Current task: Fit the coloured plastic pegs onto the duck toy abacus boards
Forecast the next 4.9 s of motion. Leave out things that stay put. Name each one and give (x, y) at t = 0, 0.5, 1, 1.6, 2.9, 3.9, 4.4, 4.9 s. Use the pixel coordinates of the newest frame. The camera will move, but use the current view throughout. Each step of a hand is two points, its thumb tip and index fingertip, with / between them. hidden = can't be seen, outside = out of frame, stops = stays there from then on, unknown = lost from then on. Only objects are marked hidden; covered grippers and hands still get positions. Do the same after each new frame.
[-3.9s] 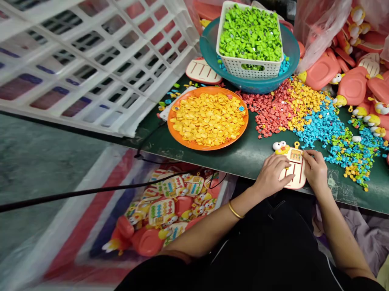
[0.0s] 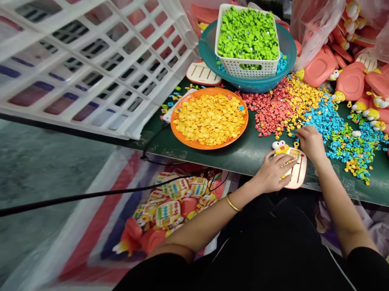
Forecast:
duck abacus board: (292, 167) (293, 167) (292, 165) (292, 166) (294, 165) (307, 165) stops
left hand: (292, 175)/(299, 162) (292, 174)/(295, 161) (293, 174)/(299, 160) (295, 178)/(297, 172) (302, 179)/(303, 161) (312, 174)/(318, 164) (311, 175)/(313, 165) (312, 173)/(313, 161)
right hand: (298, 135)/(293, 135) (302, 164)/(294, 161) (298, 137)/(293, 138) (301, 161)/(295, 160) (304, 143)/(300, 145) (334, 147)/(331, 145) (337, 149)/(335, 147) (316, 159)/(310, 154)

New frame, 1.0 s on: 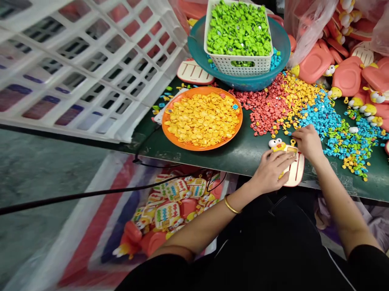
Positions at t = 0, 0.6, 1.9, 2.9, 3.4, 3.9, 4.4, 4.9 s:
duck abacus board: (289, 164) (289, 165) (291, 164) (304, 163) stops
left hand: (290, 173)/(296, 159) (292, 177)/(294, 171) (299, 178)/(300, 159) (309, 173)/(315, 163) (308, 174)/(310, 163) (309, 172)/(310, 160) (313, 172)/(310, 163) (311, 172)/(312, 150)
right hand: (295, 135)/(289, 137) (298, 160)/(292, 159) (301, 141)/(297, 143) (332, 145)/(329, 142) (335, 147)/(333, 145) (313, 157)/(307, 152) (319, 148)/(314, 148) (315, 156)/(308, 151)

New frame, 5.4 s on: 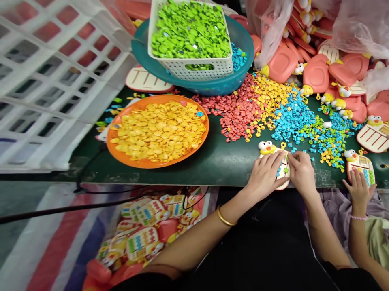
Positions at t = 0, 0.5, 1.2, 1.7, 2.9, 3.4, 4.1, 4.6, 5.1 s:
duck abacus board: (277, 167) (266, 174) (271, 169) (276, 168) (276, 167) (275, 167) (276, 168) (279, 172) (282, 172)
left hand: (288, 177)/(286, 153) (276, 184)/(276, 166) (282, 178)/(283, 161) (288, 175)/(289, 162) (290, 179)/(285, 154) (288, 176)/(287, 160) (269, 157)/(259, 141) (274, 166)/(261, 147) (276, 168)/(268, 148)
right hand: (289, 163)/(282, 157) (284, 157)/(295, 142) (302, 141)/(301, 133) (301, 152)/(301, 150) (286, 154)/(284, 155) (327, 162)/(324, 163) (319, 163)/(319, 164) (299, 167)/(298, 165) (296, 169)/(298, 158)

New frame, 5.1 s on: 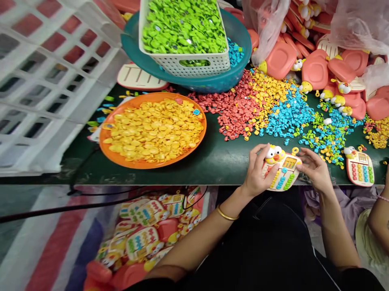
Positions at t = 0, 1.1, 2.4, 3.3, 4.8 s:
duck abacus board: (351, 100) (348, 96) (258, 172) stops
left hand: (277, 165)/(268, 145) (218, 223)/(226, 207) (246, 133)/(241, 117) (264, 182)/(264, 165) (261, 184)/(255, 165)
right hand: (296, 166)/(298, 155) (337, 96)/(342, 92) (255, 132)/(253, 133) (266, 143)/(264, 145) (270, 161)/(263, 159)

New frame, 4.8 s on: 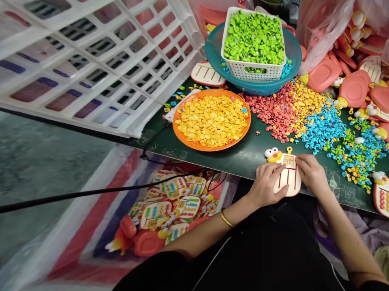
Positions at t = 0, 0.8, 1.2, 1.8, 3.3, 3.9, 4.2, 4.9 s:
duck abacus board: (286, 174) (288, 173) (289, 173) (288, 170) (289, 167) stops
left hand: (288, 185)/(286, 165) (282, 177)/(283, 166) (284, 178)/(288, 169) (282, 172)/(279, 173) (284, 171)/(285, 160) (284, 170)/(280, 162) (284, 170)/(288, 160) (288, 171)/(290, 161)
right hand: (300, 165)/(293, 162) (286, 141)/(282, 140) (300, 151)/(298, 152) (291, 168)/(284, 167) (299, 149)/(297, 148) (294, 144)/(289, 143) (297, 143)/(292, 144) (289, 134)/(285, 135)

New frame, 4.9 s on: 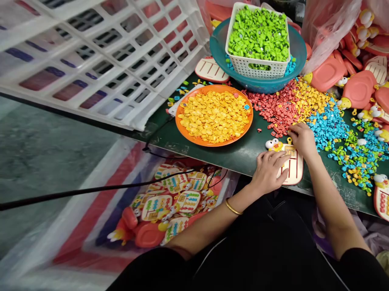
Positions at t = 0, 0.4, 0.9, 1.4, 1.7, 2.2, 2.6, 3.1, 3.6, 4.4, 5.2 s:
left hand: (288, 170)/(290, 160) (287, 170)/(289, 157) (288, 169)/(287, 159) (286, 169)/(286, 167) (287, 172)/(290, 164) (288, 170)/(294, 161) (288, 169)/(287, 162) (289, 169)/(292, 158) (288, 168)/(295, 158) (290, 167)/(295, 158) (295, 172)/(295, 162)
right hand: (290, 133)/(286, 133) (300, 142)/(295, 141) (295, 163)/(288, 164) (275, 123)/(273, 124) (286, 133)/(286, 133) (300, 151)/(296, 150) (301, 148)/(298, 145) (298, 153)/(292, 152) (309, 142)/(306, 143) (297, 160)/(288, 155) (306, 146)/(302, 142)

